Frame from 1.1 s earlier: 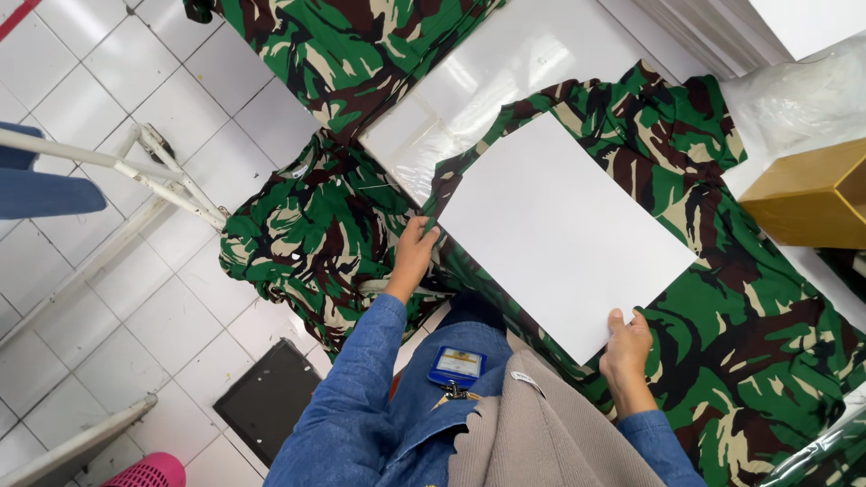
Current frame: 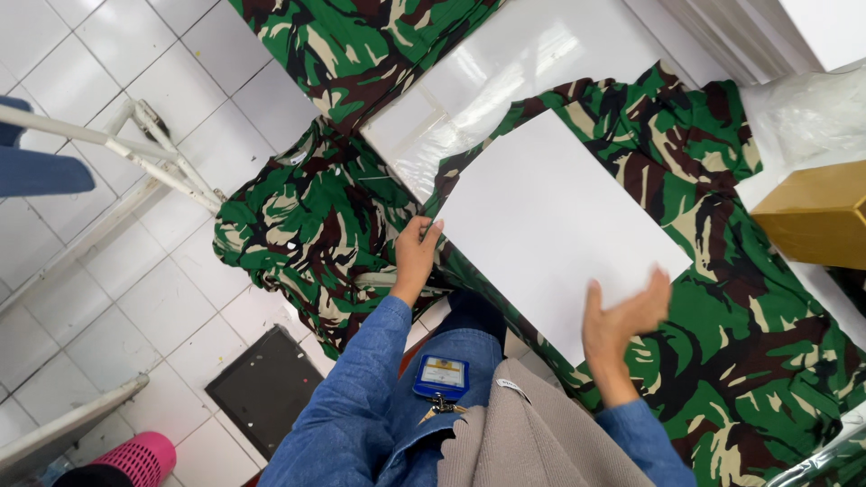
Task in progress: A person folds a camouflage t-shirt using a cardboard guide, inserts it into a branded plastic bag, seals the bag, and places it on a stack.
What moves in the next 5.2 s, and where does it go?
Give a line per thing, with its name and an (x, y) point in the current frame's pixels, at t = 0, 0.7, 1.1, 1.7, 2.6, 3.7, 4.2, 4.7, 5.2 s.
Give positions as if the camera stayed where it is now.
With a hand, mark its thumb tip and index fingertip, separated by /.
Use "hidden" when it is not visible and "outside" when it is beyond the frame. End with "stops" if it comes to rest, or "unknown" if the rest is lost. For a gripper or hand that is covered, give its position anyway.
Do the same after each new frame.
camouflage t-shirt: (683, 295) (666, 275) (658, 279) (657, 299) (656, 307) (659, 301) (665, 303) (673, 250) (663, 242)
left hand: (436, 229)/(438, 237) (445, 232)/(440, 239) (442, 259)/(456, 256) (495, 228)/(523, 211) (535, 214)/(525, 211) (542, 212)/(528, 205) (534, 209)/(528, 200) (541, 209)/(542, 173) (538, 219)/(576, 164)
right hand: (591, 292)/(643, 275) (498, 230)/(550, 194) (499, 233)/(550, 194) (511, 325)/(507, 319) (637, 446)/(634, 432) outside (684, 337)/(698, 330) (629, 173)/(645, 171) (705, 156)/(720, 152)

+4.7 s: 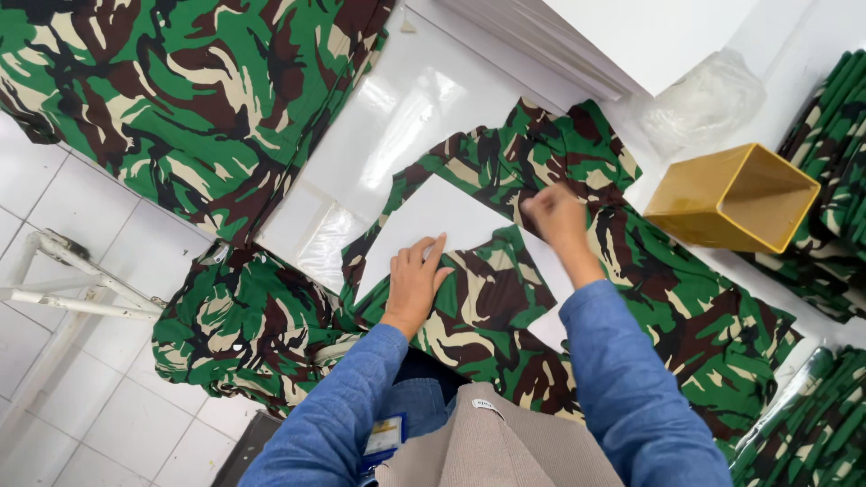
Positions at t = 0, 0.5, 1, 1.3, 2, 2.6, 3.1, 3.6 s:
camouflage t-shirt: (582, 291) (572, 282) (550, 303) (555, 308) (565, 296) (549, 293) (547, 293) (541, 291)
left hand: (454, 278)/(445, 245) (455, 287)/(474, 227) (426, 283)/(414, 272) (428, 271)/(423, 274) (427, 278)/(421, 269) (421, 277)/(405, 264) stops
right hand: (529, 216)/(542, 210) (585, 194)/(597, 189) (435, 299)/(451, 281) (437, 285)/(439, 284) (651, 235)/(634, 227) (684, 182)/(679, 169) unknown

